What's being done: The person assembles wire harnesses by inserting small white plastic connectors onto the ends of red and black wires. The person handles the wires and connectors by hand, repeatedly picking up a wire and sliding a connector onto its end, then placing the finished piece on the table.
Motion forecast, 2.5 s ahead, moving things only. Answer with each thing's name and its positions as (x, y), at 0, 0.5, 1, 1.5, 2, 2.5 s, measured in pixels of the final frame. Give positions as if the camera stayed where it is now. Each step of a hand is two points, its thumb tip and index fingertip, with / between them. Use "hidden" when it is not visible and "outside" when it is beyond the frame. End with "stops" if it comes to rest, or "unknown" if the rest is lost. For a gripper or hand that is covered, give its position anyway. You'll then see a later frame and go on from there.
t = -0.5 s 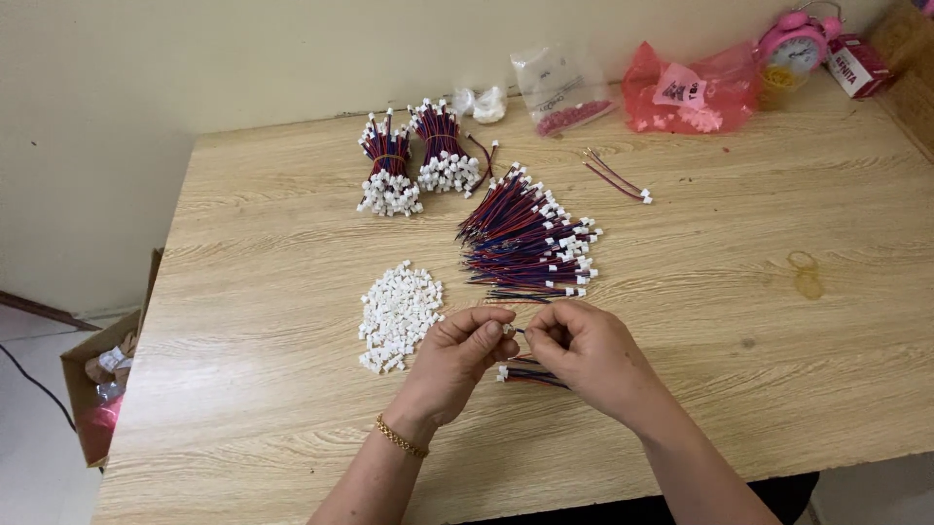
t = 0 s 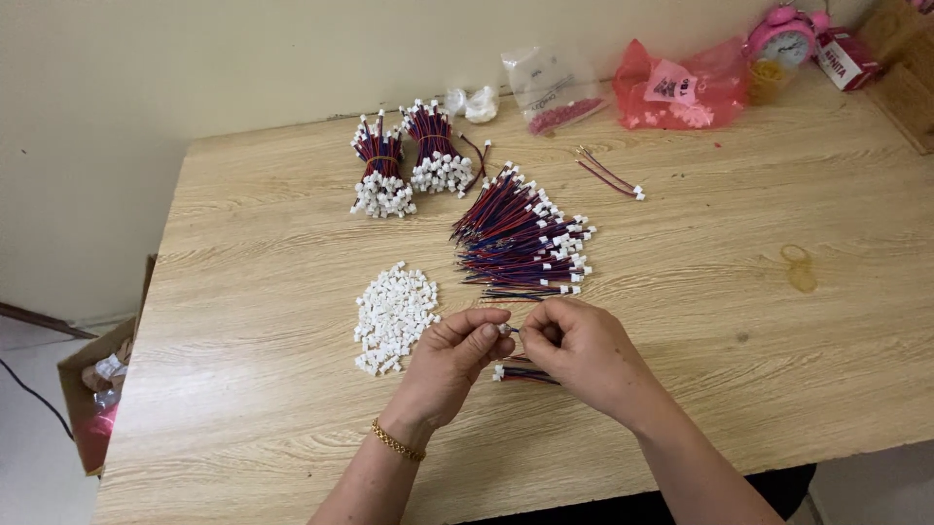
right hand: (523, 338)/(530, 341) (522, 336)/(527, 339) (522, 329)/(520, 337) (515, 332)/(522, 337) (515, 325)/(510, 328) (519, 326)/(524, 329)

